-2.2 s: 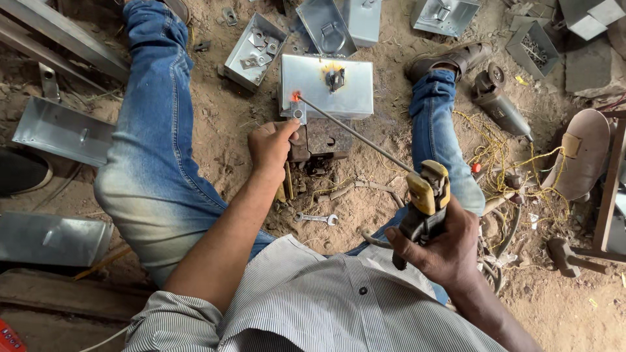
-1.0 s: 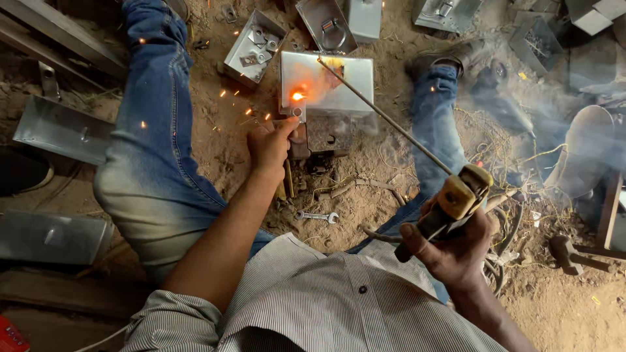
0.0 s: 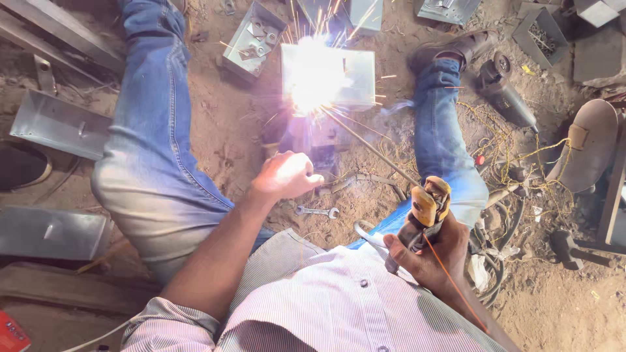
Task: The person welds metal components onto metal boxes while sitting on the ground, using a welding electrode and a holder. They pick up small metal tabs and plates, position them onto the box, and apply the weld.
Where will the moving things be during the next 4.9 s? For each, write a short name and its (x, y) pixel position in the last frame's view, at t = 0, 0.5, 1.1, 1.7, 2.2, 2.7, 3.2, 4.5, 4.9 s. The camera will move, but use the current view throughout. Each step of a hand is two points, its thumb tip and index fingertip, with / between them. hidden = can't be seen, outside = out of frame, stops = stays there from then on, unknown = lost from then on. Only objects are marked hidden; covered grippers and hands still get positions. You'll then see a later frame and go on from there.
yellow and black electrode holder with welding rod: (426, 212) (431, 211) (410, 216) (403, 210) (406, 211) (445, 210) (459, 205) (451, 179) (452, 182)
left hand: (319, 181)/(305, 182) (321, 201)/(309, 196) (323, 210)/(307, 205) (324, 207)/(308, 205) (324, 201)/(311, 198) (324, 209)/(309, 200) (316, 207)/(318, 202) (318, 117)/(324, 110) outside
right hand: (390, 238)/(406, 230) (393, 235)/(413, 218) (380, 236)/(401, 193) (376, 231)/(397, 194) (379, 234)/(399, 191) (395, 235)/(418, 212) (409, 228)/(431, 211) (419, 182)/(434, 172) (420, 186)/(434, 177)

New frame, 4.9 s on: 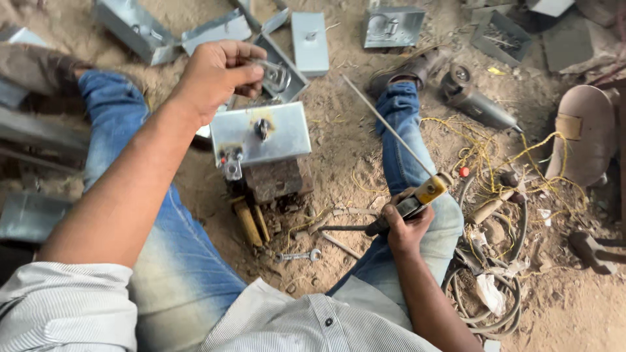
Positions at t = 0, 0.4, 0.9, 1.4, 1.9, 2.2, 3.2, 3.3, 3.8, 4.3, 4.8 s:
yellow and black electrode holder with welding rod: (419, 198) (410, 201) (412, 196) (410, 197) (405, 197) (409, 204) (399, 217) (397, 219) stops
small metal tab with hole: hidden (274, 76) (262, 61) (265, 77) (271, 108) (277, 109) (280, 107) stops
left hand: (256, 66)/(262, 57) (282, 66)/(283, 68) (272, 48)/(274, 48) (279, 65)/(281, 58) (278, 100)/(285, 87) (279, 100)/(281, 89) (280, 102)/(281, 87) (280, 103)/(282, 87) (281, 102)/(282, 86) (282, 91)/(284, 87) (281, 82)/(284, 88)
right hand: (389, 208)/(403, 197) (382, 208)/(396, 198) (384, 206)/(398, 196) (383, 207)/(394, 199) (380, 208)/(393, 198) (381, 213)/(396, 203) (366, 239)/(387, 223) (363, 239)/(384, 223) (361, 244)/(383, 222) stops

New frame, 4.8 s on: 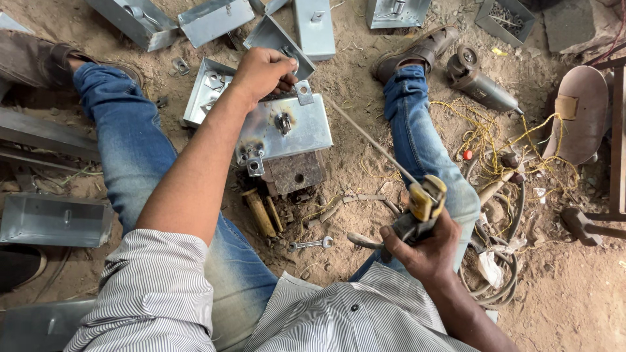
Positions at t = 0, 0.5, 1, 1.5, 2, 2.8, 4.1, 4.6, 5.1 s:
yellow and black electrode holder with welding rod: (424, 207) (422, 211) (420, 209) (445, 210) (422, 215) (398, 202) (391, 204) (391, 214) (384, 216)
left hand: (292, 64)/(294, 70) (295, 62)/(295, 74) (292, 60)/(287, 67) (276, 37)/(282, 55) unknown
right hand: (386, 231)/(407, 206) (385, 231)/(406, 206) (384, 229)/(405, 210) (398, 226)/(419, 212) (385, 236)/(405, 211) (368, 222)/(388, 194) (365, 221)/(389, 198) (369, 225)/(392, 205) (372, 223)/(392, 204)

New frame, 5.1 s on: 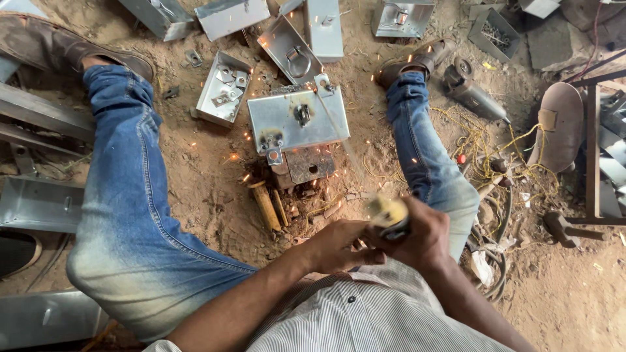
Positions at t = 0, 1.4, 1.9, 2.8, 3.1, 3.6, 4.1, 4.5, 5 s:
yellow and black electrode holder with welding rod: (388, 217) (396, 216) (396, 217) (406, 218) (398, 216) (396, 215) (421, 218) (394, 206) (371, 206)
left hand: (383, 262)/(384, 245) (382, 268)/(375, 248) (383, 269)/(380, 248) (382, 272)/(378, 254) (381, 271)/(376, 252) (381, 270)/(379, 249) (381, 272)/(386, 243) (346, 252)/(351, 229) (343, 251)/(341, 237)
right hand: (377, 223)/(397, 205) (376, 232)/(394, 210) (376, 231)/(396, 215) (377, 230)/(401, 205) (372, 228)/(395, 211) (375, 228)/(396, 207) (385, 230)/(405, 210) (370, 225)/(389, 201) (357, 235)/(372, 212)

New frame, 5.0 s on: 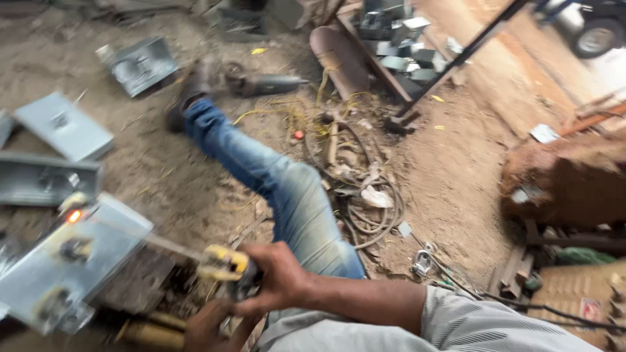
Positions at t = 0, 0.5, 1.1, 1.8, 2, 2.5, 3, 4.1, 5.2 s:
yellow and black electrode holder with welding rod: (231, 269) (271, 245) (265, 248) (263, 246) (263, 245) (281, 232) (270, 201) (245, 219) (234, 217)
left hand: (257, 313)/(245, 304) (277, 303)/(266, 296) (275, 301)/(265, 290) (275, 302)/(264, 290) (275, 302)/(264, 288) (276, 299)/(266, 281) (283, 309)/(273, 288) (288, 303)/(281, 283) (476, 342)/(480, 344)
right hand: (238, 306)/(237, 271) (256, 281)/(259, 249) (251, 283)/(255, 251) (256, 279)/(251, 244) (254, 277)/(253, 247) (260, 269)/(264, 245) (255, 222)/(267, 211) (247, 200)/(242, 212) (241, 196)/(246, 200)

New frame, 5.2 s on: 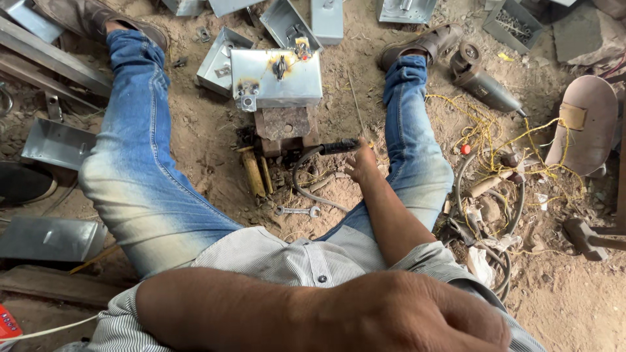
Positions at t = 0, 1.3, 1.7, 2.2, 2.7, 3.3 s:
yellow and black electrode holder with welding rod: (342, 147) (327, 144) stops
left hand: outside (189, 86)/(202, 95) (212, 86)/(226, 90) (207, 85)/(234, 93) (206, 86)/(235, 91) (192, 79)/(220, 89)
right hand: (362, 137)/(360, 146) (335, 115)/(337, 107) (334, 85)/(329, 89) (332, 79)/(318, 87) (328, 89)/(322, 90) (331, 90)/(324, 89)

